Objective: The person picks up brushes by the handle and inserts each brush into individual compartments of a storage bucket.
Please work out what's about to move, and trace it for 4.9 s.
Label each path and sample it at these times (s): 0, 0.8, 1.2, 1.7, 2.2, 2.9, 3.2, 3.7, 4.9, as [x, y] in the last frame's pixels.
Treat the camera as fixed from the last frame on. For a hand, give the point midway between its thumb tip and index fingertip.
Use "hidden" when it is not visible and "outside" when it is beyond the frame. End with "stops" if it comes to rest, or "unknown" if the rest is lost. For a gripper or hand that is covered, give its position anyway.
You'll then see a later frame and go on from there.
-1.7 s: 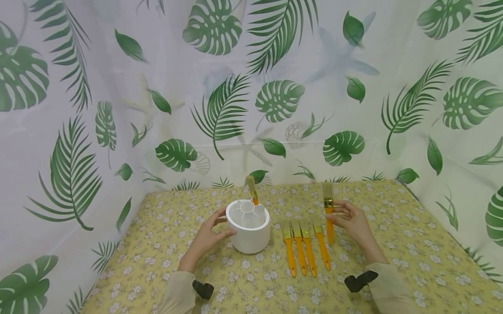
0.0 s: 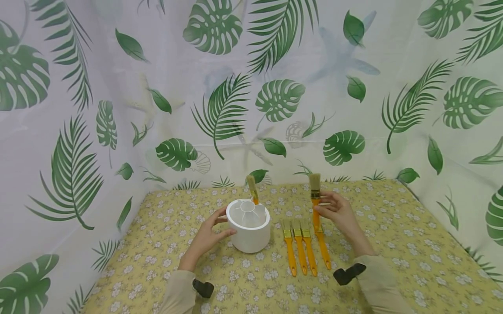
orange-handled paintbrush: [316, 203] [305, 203] [301, 201] [295, 201] [290, 199] [283, 195] [279, 195] [274, 194] [267, 197]
right hand: [319, 196] [309, 196] [306, 195] [300, 195] [296, 194] [288, 191] [285, 191] [281, 189] [274, 193]

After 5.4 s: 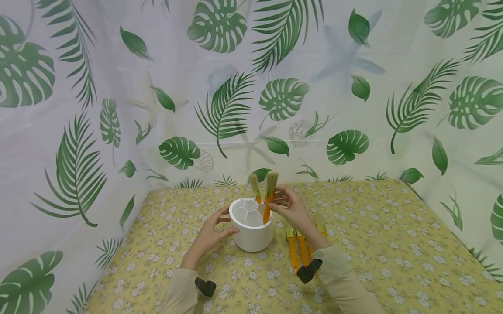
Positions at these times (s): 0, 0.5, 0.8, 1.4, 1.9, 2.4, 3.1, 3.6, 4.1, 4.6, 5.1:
orange-handled paintbrush: [269, 199] [271, 207] [269, 211] [275, 209] stops
right hand: [275, 195] [275, 194] [278, 196] [286, 198] [292, 199] [299, 200] [310, 200] [315, 201] [319, 201] [323, 200] [326, 202]

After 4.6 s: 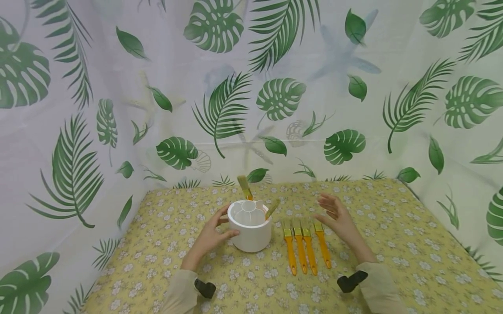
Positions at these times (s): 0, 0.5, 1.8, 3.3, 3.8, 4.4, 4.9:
right hand: [321, 200] [323, 201] [325, 220] [323, 225] stops

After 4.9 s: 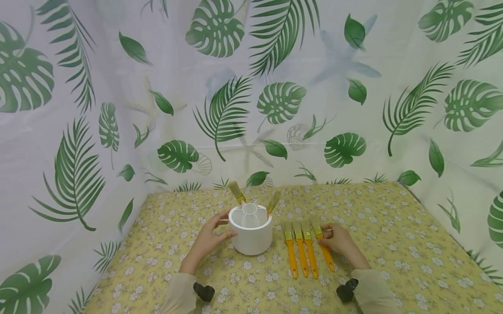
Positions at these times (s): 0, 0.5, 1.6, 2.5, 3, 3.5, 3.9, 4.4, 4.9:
orange-handled paintbrush: [322, 242] [323, 241] [325, 229] [325, 225] [325, 223] [325, 220] [325, 218] [325, 214] [323, 213]
right hand: [322, 228] [323, 227] [325, 215] [324, 212] [325, 210] [325, 209] [326, 208] [325, 206] [323, 205]

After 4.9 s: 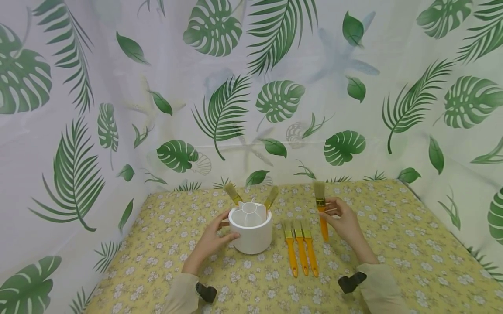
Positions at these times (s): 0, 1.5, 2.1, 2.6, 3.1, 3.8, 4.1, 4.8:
orange-handled paintbrush: [322, 211] [307, 201] [297, 199] [291, 197] [289, 194] [285, 191] [283, 188] [277, 193]
right hand: [322, 203] [310, 195] [301, 194] [295, 192] [293, 191] [289, 187] [288, 186] [284, 190]

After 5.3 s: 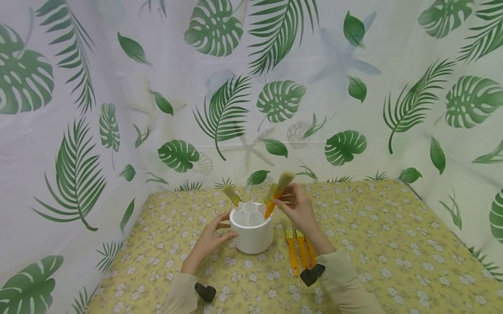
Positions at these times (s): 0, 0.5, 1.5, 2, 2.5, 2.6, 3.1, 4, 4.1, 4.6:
orange-handled paintbrush: [276, 196] [273, 199] [264, 204] [268, 202] stops
right hand: [282, 193] [280, 195] [280, 196] [289, 197] [299, 197] [300, 197] [303, 199] [306, 203] stops

